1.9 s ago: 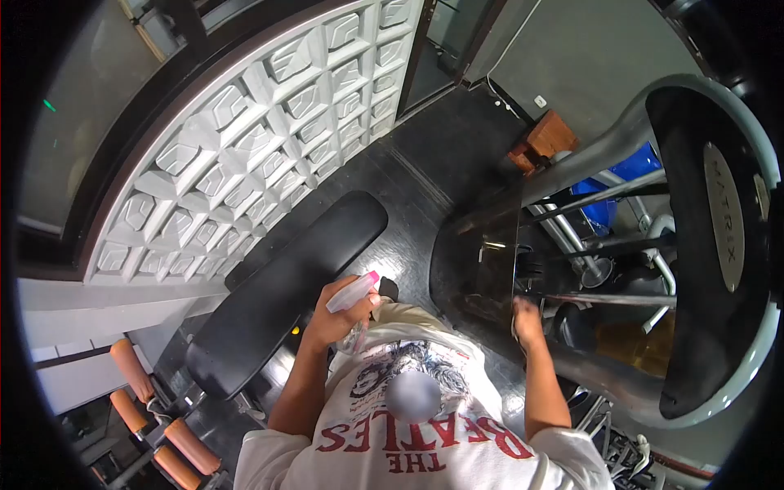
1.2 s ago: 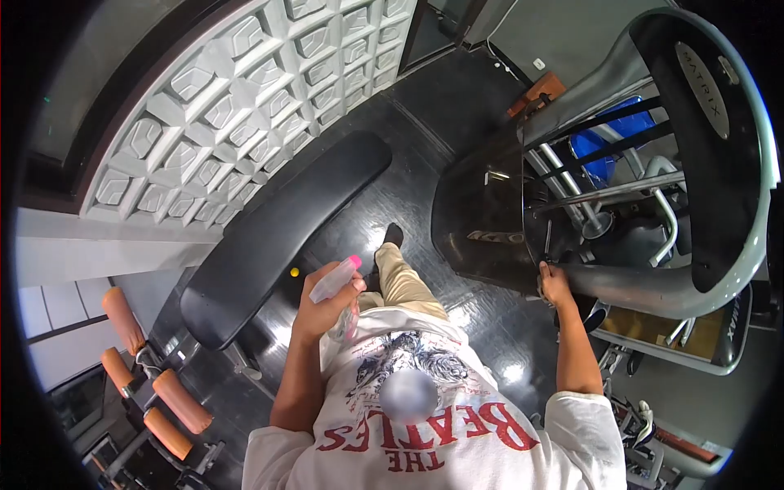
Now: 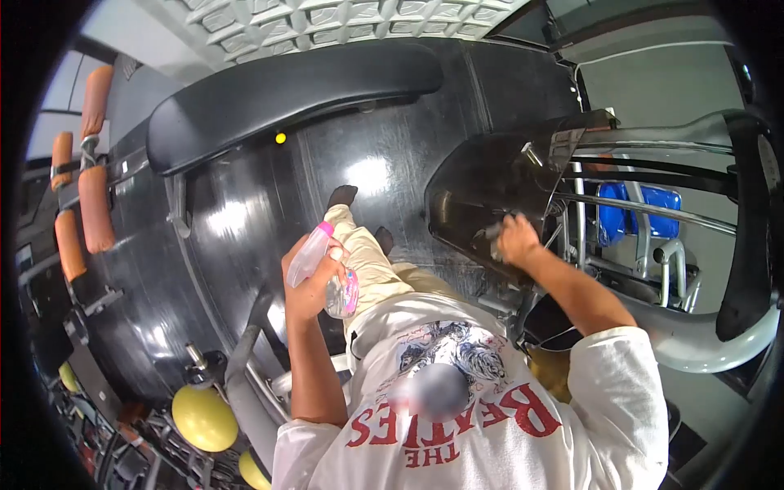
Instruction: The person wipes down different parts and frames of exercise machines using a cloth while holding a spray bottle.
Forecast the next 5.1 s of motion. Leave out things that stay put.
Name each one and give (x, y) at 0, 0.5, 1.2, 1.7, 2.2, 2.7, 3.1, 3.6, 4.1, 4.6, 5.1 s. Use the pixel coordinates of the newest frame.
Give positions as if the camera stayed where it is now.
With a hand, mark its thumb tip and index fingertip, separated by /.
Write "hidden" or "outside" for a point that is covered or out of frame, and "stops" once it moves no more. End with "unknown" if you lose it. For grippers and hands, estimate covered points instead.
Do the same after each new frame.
clear spray bottle with pink nozzle: (325, 268) (341, 310) (308, 261) (293, 165) (323, 70) (417, 39) (429, 19) (391, 2) outside outside outside
gray cleaning cloth: (496, 235) (494, 255) (498, 248) (532, 135) (512, 161) (543, 114) (556, 102) (513, 168) (522, 138) (553, 104) (526, 129)
left hand: (337, 250)/(336, 245) (352, 293)/(350, 289) (320, 245)/(318, 240) (318, 150)/(313, 150) (345, 60)/(340, 65) (436, 34)/(426, 40) (449, 17)/(439, 23) outside/(403, 5) outside outside (521, 2)/(514, 4)
right hand: (506, 249)/(509, 244) (501, 272)/(500, 263) (499, 269)/(500, 263) (528, 158)/(538, 150) (514, 183)/(514, 180) (553, 134)/(554, 134) (568, 117)/(567, 113) (523, 185)/(521, 177) (534, 159)/(536, 150) (558, 112)/(560, 115) (534, 142)/(533, 143)

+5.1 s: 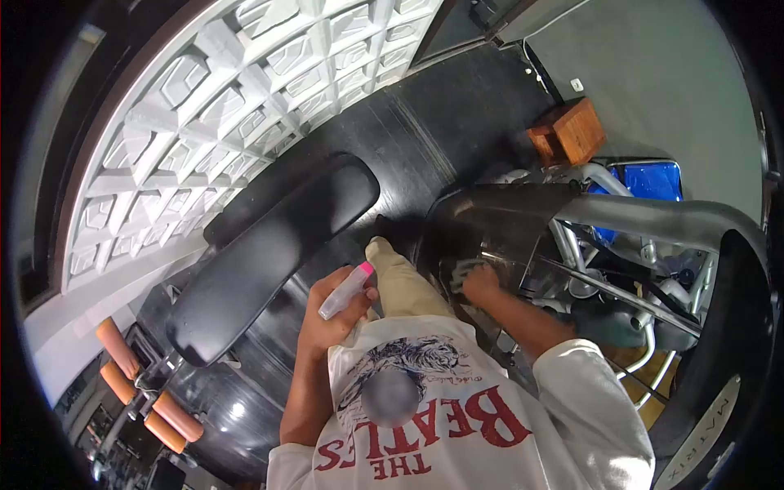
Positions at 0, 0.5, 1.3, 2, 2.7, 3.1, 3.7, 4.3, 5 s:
clear spray bottle with pink nozzle: (348, 298) (354, 277) (366, 268) (375, 236) (374, 228) (359, 248) (302, 329) (297, 368) (359, 409)
gray cleaning cloth: (466, 272) (512, 198) (474, 226) (520, 187) (527, 194) (523, 198) (514, 272) (499, 369) (606, 445)
left hand: (373, 294)/(369, 289) (380, 264)/(375, 262) (392, 258)/(385, 258) (399, 232)/(393, 233) (400, 222)/(394, 220) (387, 239)/(383, 233) (330, 324)/(328, 315) (321, 368)/(319, 358) (380, 409)/(379, 402)
right hand: (474, 291)/(476, 284) (520, 220)/(521, 219) (491, 238)/(494, 236) (522, 209)/(521, 207) (538, 207)/(535, 200) (521, 215)/(526, 208) (507, 296)/(521, 279) (501, 382)/(511, 372) (624, 446)/(632, 437)

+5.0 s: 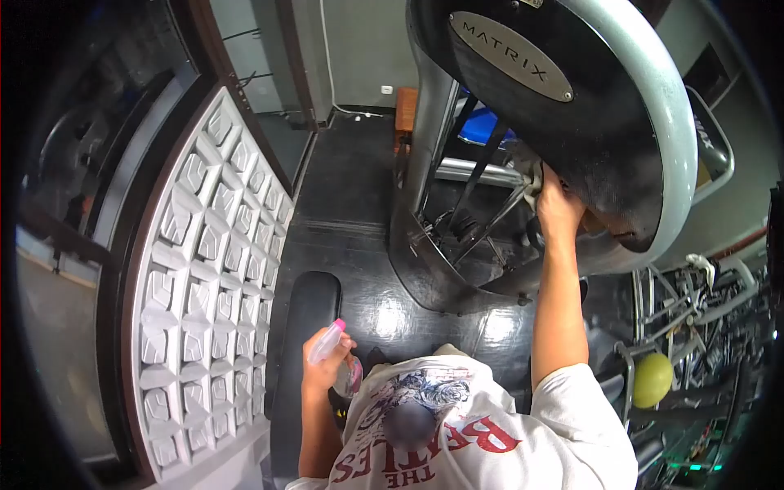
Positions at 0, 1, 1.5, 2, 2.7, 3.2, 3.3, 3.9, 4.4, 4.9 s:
clear spray bottle with pink nozzle: (334, 353) (435, 348) (412, 349) (405, 352) (412, 359) (412, 354) (413, 351) (417, 346) (411, 353) (407, 374)
gray cleaning cloth: (532, 184) (516, 190) (487, 223) (495, 215) (511, 183) (522, 159) (522, 163) (493, 206) (472, 238) (481, 223)
left hand: (347, 342)/(346, 340) (448, 332)/(442, 329) (425, 334)/(419, 332) (418, 339)/(414, 335) (426, 346)/(421, 343) (425, 342)/(422, 336) (427, 340)/(423, 335) (431, 335)/(428, 330) (424, 339)/(419, 337) (421, 360)/(415, 357)
right hand: (539, 161)/(540, 151) (526, 176)/(525, 171) (478, 224)/(481, 214) (486, 206)/(492, 200) (554, 123)/(565, 109) (542, 142)/(550, 130) (539, 148)/(545, 136) (493, 191)/(496, 194) (463, 228)/(466, 230) (478, 206)/(481, 207)

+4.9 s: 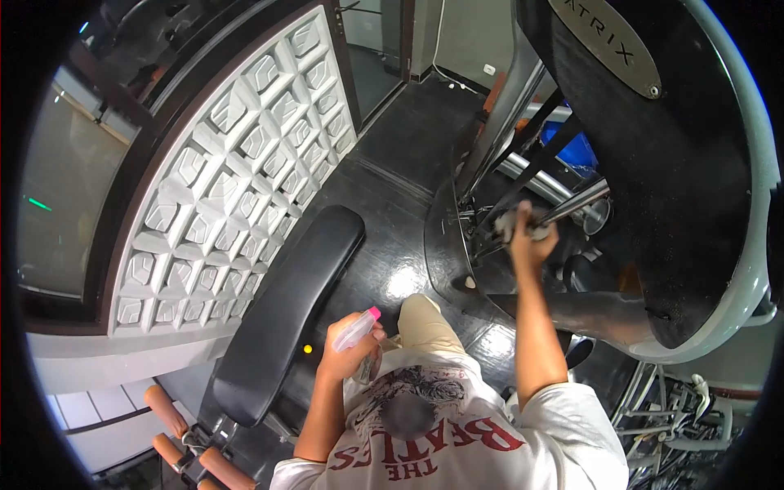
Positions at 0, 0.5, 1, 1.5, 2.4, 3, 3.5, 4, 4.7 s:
clear spray bottle with pink nozzle: (360, 341) (371, 344) (367, 341) (378, 335) (384, 334) (384, 347) (354, 359) (352, 341) (350, 345)
gray cleaning cloth: (514, 225) (501, 237) (563, 188) (496, 240) (480, 254) (476, 259) (481, 262) (553, 200) (588, 197)
left hand: (380, 334)/(376, 328) (393, 340)/(389, 335) (390, 337)/(387, 332) (399, 334)/(395, 331) (404, 335)/(402, 327) (402, 347)/(402, 339) (373, 351)/(371, 346) (367, 338)/(368, 331) (368, 338)/(368, 332)
right hand: (519, 206)/(523, 209) (504, 218)/(510, 222) (576, 169)/(593, 168) (491, 227)/(494, 230) (467, 251)/(485, 242) (464, 257)/(478, 247) (472, 251)/(481, 248) (545, 184)/(557, 179) (623, 147)/(643, 143)

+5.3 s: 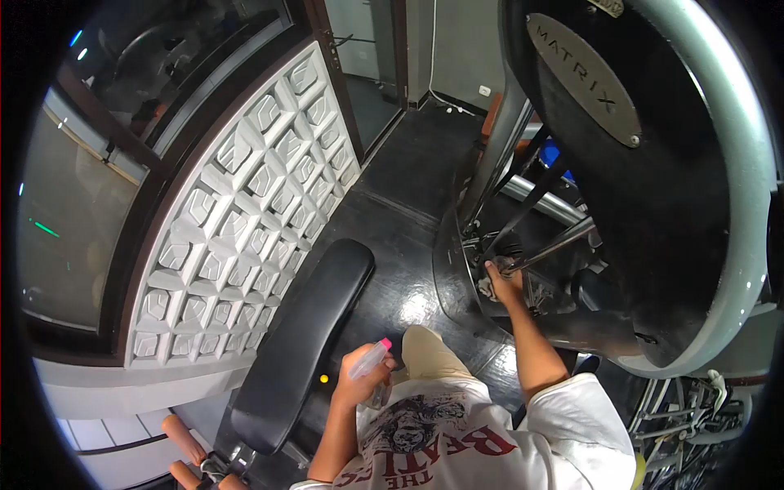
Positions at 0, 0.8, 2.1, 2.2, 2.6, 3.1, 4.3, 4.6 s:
clear spray bottle with pink nozzle: (372, 370) (349, 381) (353, 378) (343, 378) (307, 357) (289, 284) (291, 220) (287, 218)
gray cleaning cloth: (494, 279) (483, 279) (514, 269) (515, 276) (478, 304) (478, 180) (516, 164) (499, 156)
left hand: (386, 365)/(388, 357) (362, 375)/(360, 371) (366, 369)/(365, 364) (356, 366)/(356, 362) (307, 340)/(310, 339) (297, 268)/(299, 268) (300, 205)/(303, 209) (296, 203)/(297, 207)
right hand: (487, 262)/(498, 260) (470, 283)/(485, 274) (506, 260)/(519, 262) (504, 265)/(520, 267) (486, 270)/(479, 275) (524, 167)/(499, 157) (487, 142)/(498, 143) (503, 130)/(508, 141)

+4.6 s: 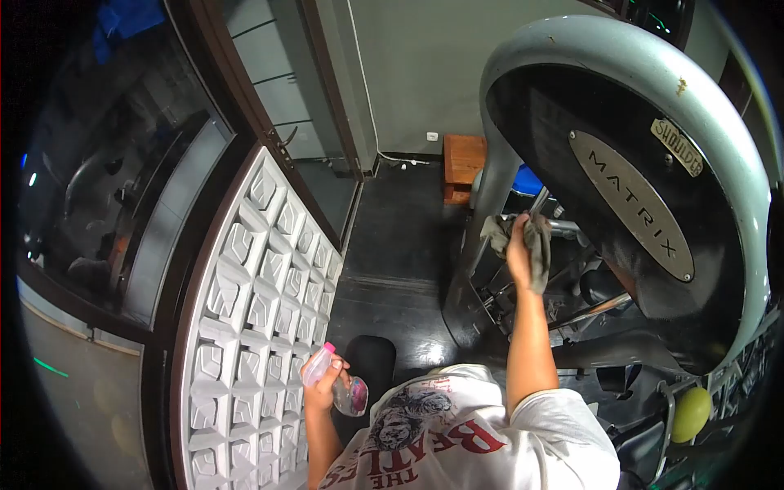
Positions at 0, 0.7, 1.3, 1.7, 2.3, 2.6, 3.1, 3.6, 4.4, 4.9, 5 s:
clear spray bottle with pink nozzle: (334, 379) (349, 365) (358, 363) (355, 364) (341, 361) (339, 357) (346, 353) (354, 345) (362, 341) (361, 352) (360, 362)
gray cleaning cloth: (517, 243) (523, 236) (515, 243) (506, 232) (520, 228) (512, 172) (502, 243) (522, 204) (490, 250) (479, 291) (480, 296)
left hand: (338, 362)/(339, 363) (358, 350)/(359, 351) (370, 350)/(370, 350) (366, 351)/(366, 352) (351, 346)/(350, 347) (348, 342)/(349, 344) (356, 339)/(355, 340) (365, 334)/(365, 332) (376, 333)/(373, 331) (374, 342)/(371, 339) (373, 353)/(368, 351)
right hand: (516, 217)/(519, 222) (556, 198)/(533, 195) (547, 198)/(540, 209) (546, 212)/(525, 208) (502, 215)/(515, 217) (526, 164)/(546, 152) (499, 231)/(509, 233) (518, 201)/(542, 188) (499, 234)/(508, 233) (472, 286)/(487, 284) (470, 288)/(486, 283)

